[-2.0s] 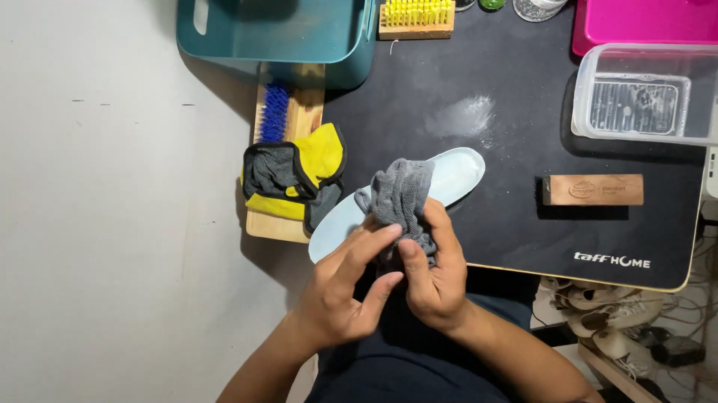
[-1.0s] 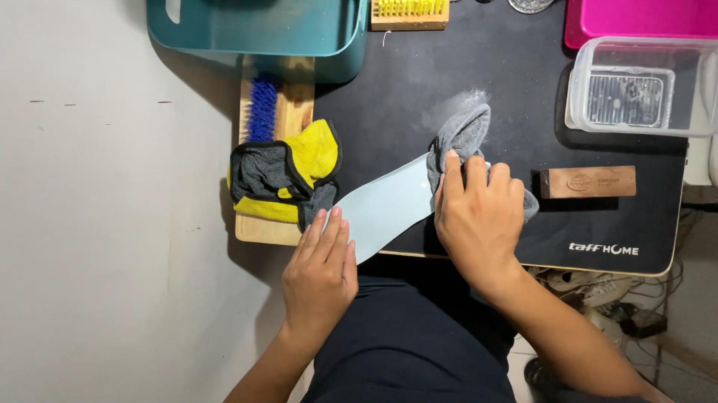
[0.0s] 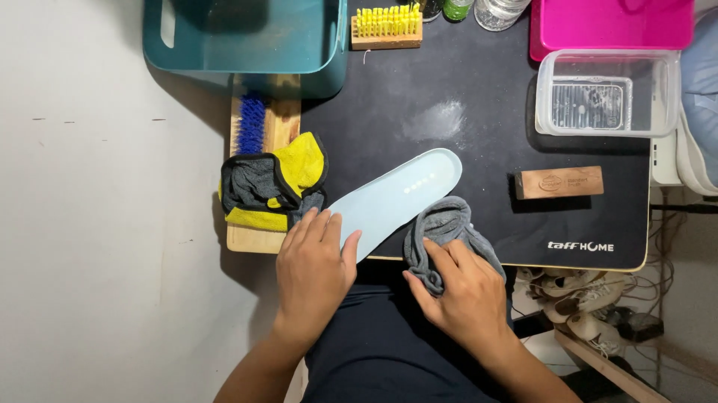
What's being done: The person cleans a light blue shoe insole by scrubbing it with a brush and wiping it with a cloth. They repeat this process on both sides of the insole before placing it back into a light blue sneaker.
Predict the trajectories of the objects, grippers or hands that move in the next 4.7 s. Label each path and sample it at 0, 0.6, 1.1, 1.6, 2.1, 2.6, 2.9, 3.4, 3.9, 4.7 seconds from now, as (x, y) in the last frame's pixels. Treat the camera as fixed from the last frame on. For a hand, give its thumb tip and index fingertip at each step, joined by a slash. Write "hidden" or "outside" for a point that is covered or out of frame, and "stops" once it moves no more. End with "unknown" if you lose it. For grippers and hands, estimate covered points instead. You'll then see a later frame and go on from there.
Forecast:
light blue shoe insole: (388, 203) (357, 178) (393, 220) (424, 205) (423, 209) (431, 212) (431, 208) (434, 208) (412, 206) (398, 205)
gray cleaning cloth: (447, 238) (452, 257) (476, 165) (284, 132) (291, 129) stops
wooden brush with black bristles: (560, 182) (560, 182) (560, 182) (560, 182) (563, 192) (631, 77) (584, 91) (655, 66) (638, 101) (426, 203)
left hand: (357, 233)/(338, 216) (344, 159)/(328, 166) (389, 272)/(401, 258) (395, 288)/(390, 275) (394, 257)/(384, 231) (407, 264)/(399, 239) (406, 262)/(398, 235) (411, 261)/(403, 228) (392, 261)/(385, 228) (379, 268)/(368, 236)
right hand: (407, 268)/(425, 243) (440, 285)/(460, 279) (453, 202)/(477, 190) (333, 218)/(318, 144) (561, 205)/(540, 175) (615, 103)/(629, 55) (590, 111)/(580, 72) (637, 92)/(684, 43) (619, 127)/(674, 78) (397, 259)/(403, 246)

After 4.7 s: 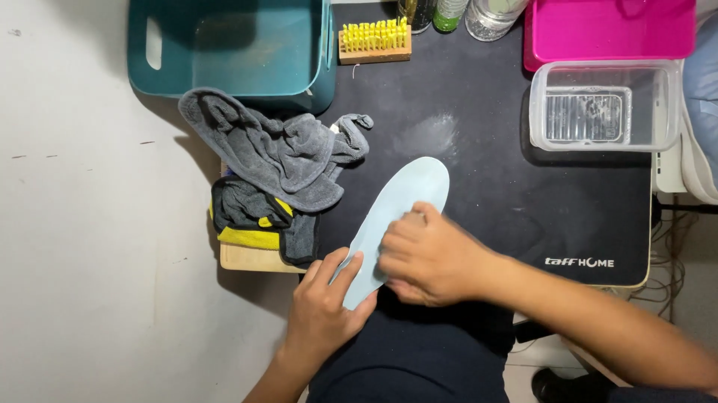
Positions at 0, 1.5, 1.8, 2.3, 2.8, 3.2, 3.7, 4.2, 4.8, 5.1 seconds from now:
light blue shoe insole: (390, 224) (395, 225) (390, 231) (386, 244) (389, 225) (399, 231) (388, 226) (393, 229) (401, 213) (418, 199)
wooden brush with black bristles: (417, 224) (451, 132) (434, 153) (425, 167) (435, 205) (474, 169) (438, 203) (444, 195) (409, 218) (397, 205)
left hand: (372, 288)/(359, 256) (372, 279)/(364, 253) (373, 280)/(365, 255) (372, 281)/(366, 255) (372, 278)/(366, 255) (370, 280)/(366, 257) (372, 279)/(366, 256) (372, 278)/(366, 254) (360, 286)/(366, 254) (359, 284)/(359, 277)
right hand: (388, 281)/(394, 268) (400, 179)/(414, 170) (387, 204)/(399, 196) (373, 215)/(390, 212) (395, 262)/(404, 254) (425, 214)/(442, 209) (388, 247)/(410, 246) (395, 244)/(418, 241) (380, 264)/(397, 258) (351, 256)/(370, 247)

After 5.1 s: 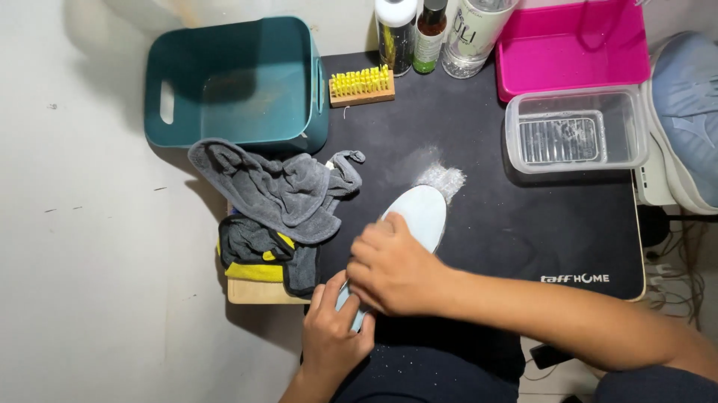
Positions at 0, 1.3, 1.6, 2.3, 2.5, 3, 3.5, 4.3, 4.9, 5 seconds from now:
light blue shoe insole: (409, 224) (387, 261) (392, 256) (389, 257) (387, 263) (387, 263) (387, 263) (388, 240) (375, 262) (375, 265)
gray cleaning cloth: (276, 188) (276, 188) (276, 188) (276, 188) (276, 188) (278, 218) outside (363, 270) (424, 198) (424, 197)
wooden brush with black bristles: (387, 231) (424, 178) (456, 183) (516, 234) (581, 241) stops
left hand: (358, 309)/(358, 302) (370, 309)/(366, 288) (368, 307)/(365, 286) (394, 325)/(353, 277) (334, 245)/(313, 212) (235, 237)/(235, 217) outside (341, 291)/(335, 277) (346, 302)/(331, 287) (346, 304)/(331, 289)
right hand: (348, 281)/(365, 272) (382, 224)/(399, 222) (402, 233)/(420, 230) (516, 262)/(519, 222) (557, 257)/(609, 243) (543, 277)/(661, 268) outside (374, 266)/(357, 256) (442, 219)/(429, 189) (442, 219)/(432, 187)

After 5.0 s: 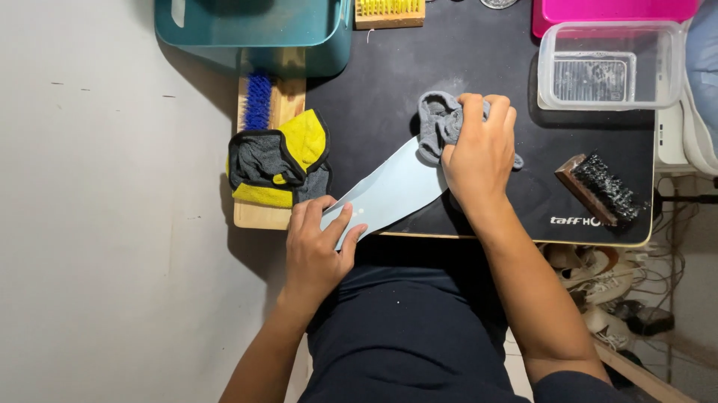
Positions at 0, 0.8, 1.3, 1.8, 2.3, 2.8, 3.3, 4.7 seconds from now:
light blue shoe insole: (395, 190) (393, 186) (390, 184) (326, 213) (344, 253) (455, 255) (445, 141) (488, 205)
gray cleaning cloth: (449, 127) (443, 118) (488, 153) (517, 150) (458, 102) (479, 105) (395, 16) (410, 49)
wooden brush with black bristles: (597, 190) (597, 190) (597, 190) (597, 190) (597, 190) (597, 190) (603, 187) (494, 178)
left hand: (363, 225)/(349, 209) (355, 230)/(325, 195) (345, 246)/(311, 202) (292, 266)/(266, 213) (280, 196)/(340, 181) (480, 167)/(513, 193) (416, 73)/(408, 56) (461, 161)/(462, 149)
right hand: (466, 149)/(463, 109) (462, 141)/(454, 109) (504, 163)/(505, 134) (530, 161)/(538, 130) (451, 160)/(486, 94) (600, 188)/(652, 172) (598, 186)/(657, 159) (491, 175)/(510, 140)

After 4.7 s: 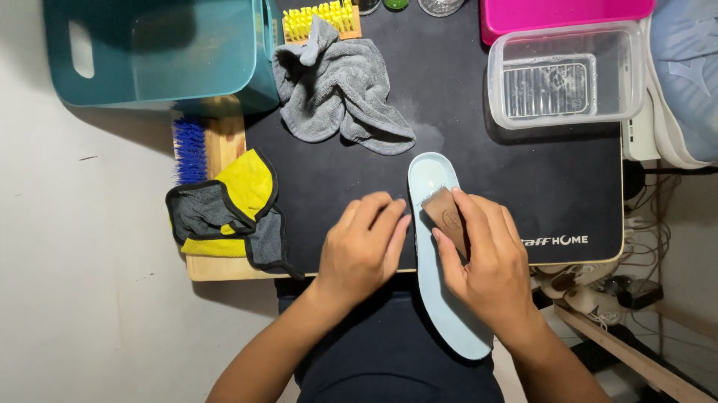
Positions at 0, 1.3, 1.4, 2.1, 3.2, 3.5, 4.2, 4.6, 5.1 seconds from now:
light blue shoe insole: (438, 263) (440, 262) (442, 264) (449, 261) (461, 246) (460, 244) (467, 245) (462, 245) (462, 250)
gray cleaning cloth: (339, 92) (339, 92) (339, 92) (339, 92) (339, 92) (346, 89) (369, 135) (345, 134) (362, 143)
wooden brush with black bristles: (449, 218) (418, 183) (419, 188) (418, 185) (550, 178) stops
left hand: (405, 214)/(405, 200) (413, 261)/(422, 245) (413, 260)/(423, 243) (416, 250)/(426, 243) (384, 171)/(404, 134) (365, 137)/(387, 124) (428, 161)/(424, 171) (381, 178)/(384, 184) (422, 186)/(430, 178)
right hand: (440, 226)/(455, 190) (434, 185)/(414, 159) (439, 190)/(414, 169) (429, 185)/(414, 162) (438, 251)/(450, 205) (427, 256)/(436, 198) (431, 252)/(443, 194) (430, 254)/(441, 197) (429, 260)/(442, 206)

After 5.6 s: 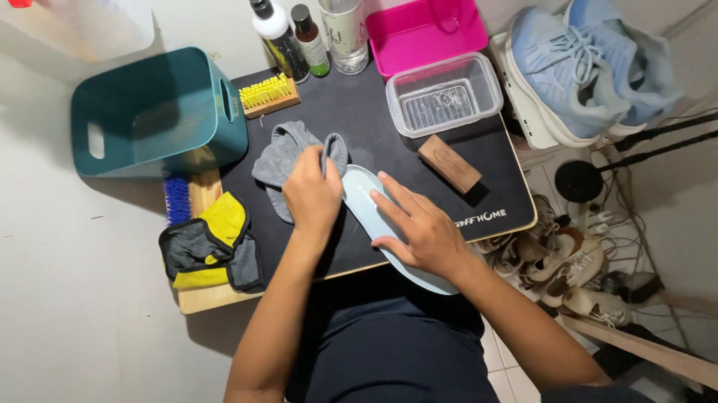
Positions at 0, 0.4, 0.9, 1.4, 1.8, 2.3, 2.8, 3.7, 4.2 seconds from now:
light blue shoe insole: (393, 229) (403, 251) outside outside outside outside outside (390, 204) (369, 241)
left hand: (324, 159)/(322, 152) (330, 184)/(306, 156) (327, 213)/(312, 193) (535, 122)/(542, 105) (621, 54)/(635, 57) (641, 64)/(639, 74) (675, 27)/(633, 61) (363, 185)/(345, 144) (356, 210)/(355, 176)
right hand: (370, 240)/(371, 192) (418, 236)/(411, 225) outside outside outside outside outside (422, 260)/(430, 253) (432, 184)/(466, 150)

